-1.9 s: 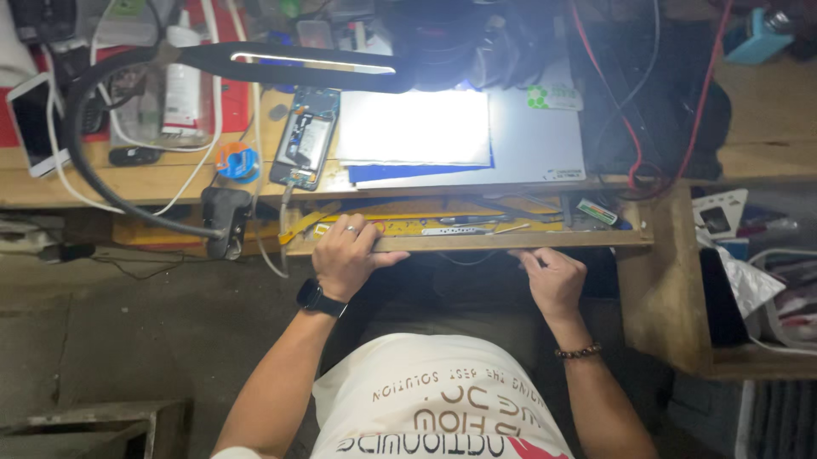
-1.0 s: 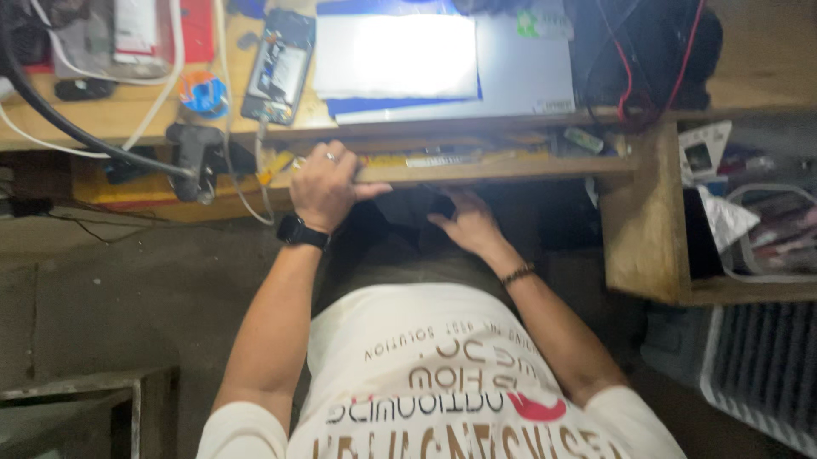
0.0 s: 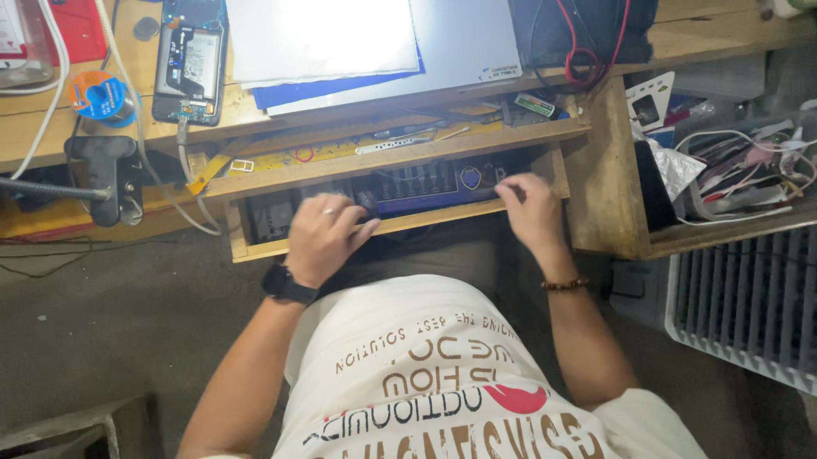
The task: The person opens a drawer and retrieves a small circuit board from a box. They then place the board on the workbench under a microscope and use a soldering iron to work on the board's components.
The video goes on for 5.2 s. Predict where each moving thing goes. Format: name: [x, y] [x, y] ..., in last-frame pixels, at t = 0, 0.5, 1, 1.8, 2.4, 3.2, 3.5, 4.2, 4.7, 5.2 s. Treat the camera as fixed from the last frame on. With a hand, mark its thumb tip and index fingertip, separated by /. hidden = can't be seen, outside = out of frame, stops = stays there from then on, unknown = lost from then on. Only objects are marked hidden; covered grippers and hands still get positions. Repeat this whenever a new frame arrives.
deep wooden drawer: [402, 208] [386, 216] stops
blue cardboard box with hinged lid: [437, 186] [434, 183] [418, 223] [402, 228] [397, 217] [397, 211] stops
left hand: [372, 220]/[354, 208] [389, 200]/[372, 206] [361, 248]/[349, 260] [337, 224]/[323, 204] [326, 182]/[327, 170] [317, 184]/[318, 169] stops
right hand: [500, 185]/[503, 182] [484, 174]/[505, 176] [473, 228]/[479, 241] [488, 185]/[478, 194] [439, 239]/[438, 233] [407, 254]/[417, 243] [419, 256]/[425, 240] [375, 242]/[374, 222] [383, 241]/[382, 228] [422, 236]/[426, 220]

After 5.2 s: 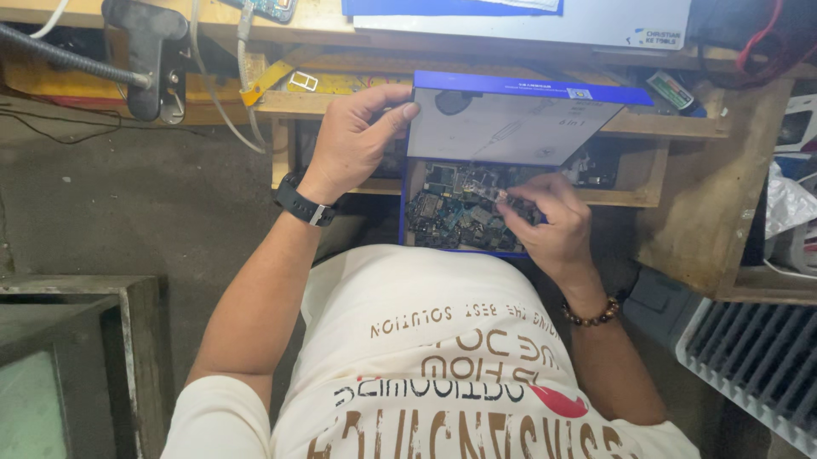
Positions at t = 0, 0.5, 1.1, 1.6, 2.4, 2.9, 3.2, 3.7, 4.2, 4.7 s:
right hand: [502, 206]/[513, 190] [480, 248]/[484, 226] [457, 212]/[465, 175] [531, 197]/[536, 179] [484, 226]/[490, 200] [484, 213]/[498, 185] [475, 219]/[489, 187] [479, 222]/[490, 183] [503, 239]/[516, 204] [500, 241]/[508, 210]

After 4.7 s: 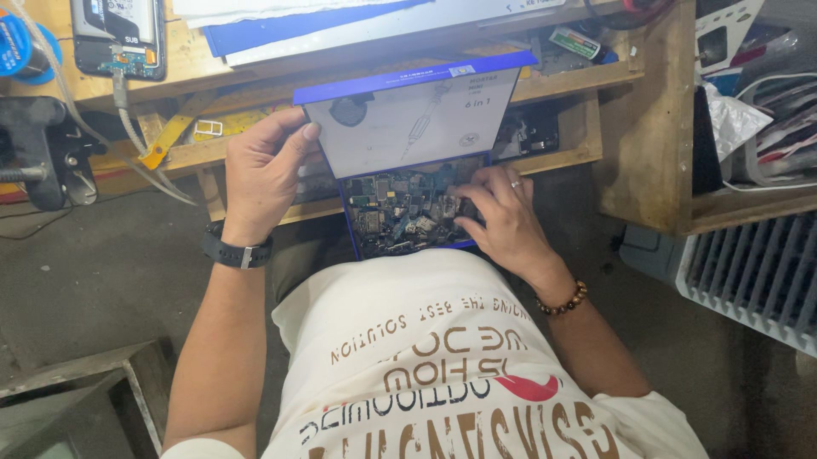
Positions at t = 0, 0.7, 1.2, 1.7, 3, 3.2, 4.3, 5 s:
small teal circuit board: hidden hidden [463, 182] [468, 153] hidden hidden hidden hidden
dark circuit board with silver and copper patches: hidden hidden hidden hidden [471, 209] [479, 192] [479, 176] [442, 192]
right hand: [457, 225]/[456, 193] [447, 196]/[444, 161] [446, 186]/[454, 176] [488, 159]/[492, 148] [477, 208]/[479, 197] [498, 185]/[502, 174] [506, 171]/[509, 160] [464, 210]/[464, 202]

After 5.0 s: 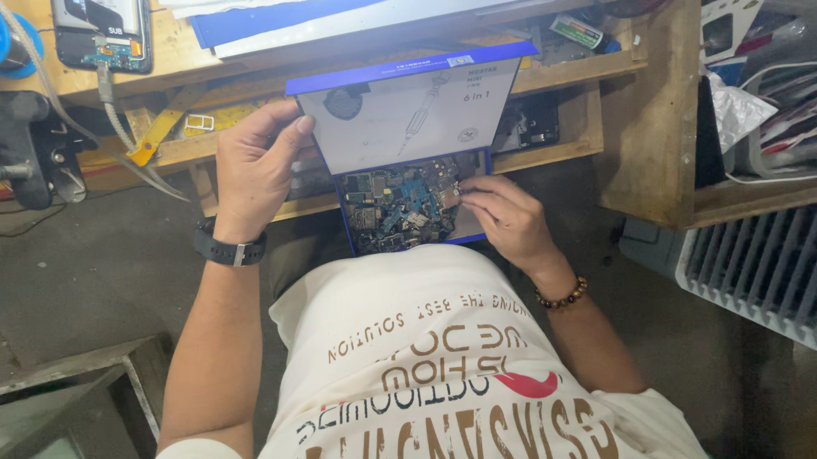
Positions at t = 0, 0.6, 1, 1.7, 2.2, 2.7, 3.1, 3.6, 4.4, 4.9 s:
blue cardboard box with hinged lid: [411, 161] [410, 162] [413, 160] [412, 162] [412, 164] [434, 194] [425, 194] [425, 187] [425, 170] [472, 132]
green circuit board with metal shields: hidden hidden hidden hidden [471, 199] [615, 199] outside outside stops
dark circuit board with silver and copper patches: [443, 186] [442, 187] [442, 185] [430, 196] [430, 196] hidden hidden hidden hidden hidden
left hand: [307, 122]/[314, 105] [307, 122]/[315, 106] [310, 123]/[315, 107] [310, 124]/[315, 108] [309, 125]/[314, 109] [326, 200]/[333, 180] [328, 236]/[337, 203] [357, 269]/[355, 221] [356, 223]/[359, 187] [399, 180]/[410, 147]
right hand: [465, 204]/[466, 196] [463, 203]/[462, 197] [460, 203]/[462, 193] [456, 224]/[452, 200] [481, 201]/[484, 180] [617, 184]/[614, 164] outside [511, 115]/[516, 103] [479, 217]/[497, 166] [545, 136]/[547, 106]

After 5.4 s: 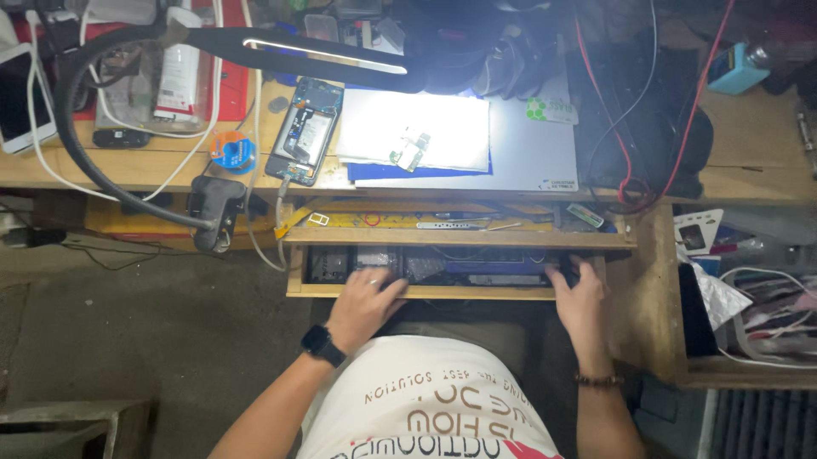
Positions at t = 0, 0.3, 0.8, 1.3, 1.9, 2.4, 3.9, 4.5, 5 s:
deep wooden drawer: [444, 274] [446, 278] [433, 261] hidden hidden hidden hidden hidden hidden
green circuit board with metal shields: [410, 150] [410, 150] [410, 150] [413, 163] hidden hidden [402, 175] [404, 171] [406, 168]
left hand: [403, 304]/[403, 280] [374, 300]/[373, 282] [391, 274]/[387, 266] [414, 172]/[395, 146] [413, 165]/[394, 136] [398, 162]/[398, 146] [396, 163]/[392, 142] [388, 149]/[390, 142] [381, 143]/[383, 142]
right hand: [549, 268]/[572, 258] [501, 302]/[516, 302] [492, 257]/[508, 263] [461, 188]/[465, 180] [440, 157]/[442, 149] [440, 174]/[445, 150] [437, 176]/[439, 167] [428, 162]/[433, 142] [430, 163]/[437, 145]

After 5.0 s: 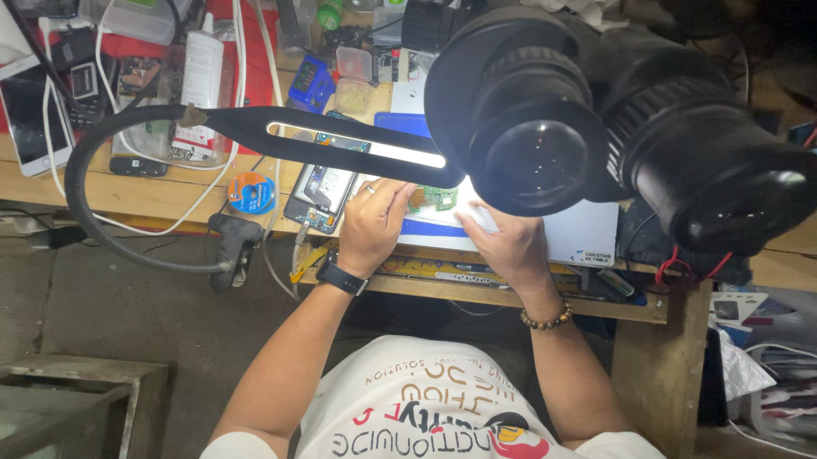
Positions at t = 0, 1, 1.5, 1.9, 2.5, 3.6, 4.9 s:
green circuit board with metal shields: [434, 199] [435, 198] [431, 197] [439, 209] [433, 205] [379, 279] [379, 279]
green-handled soldering iron: hidden hidden hidden outside outside [567, 238] [566, 240]
left hand: [409, 188]/[411, 186] [426, 216]/[416, 183] [436, 218]/[416, 189] [441, 229]/[416, 195] [435, 227]/[410, 194] [354, 365]/[372, 352] outside
right hand: [460, 213]/[472, 194] [458, 213]/[473, 203] [602, 172]/[602, 169] outside outside [556, 244]/[564, 226] [561, 244]/[569, 225]

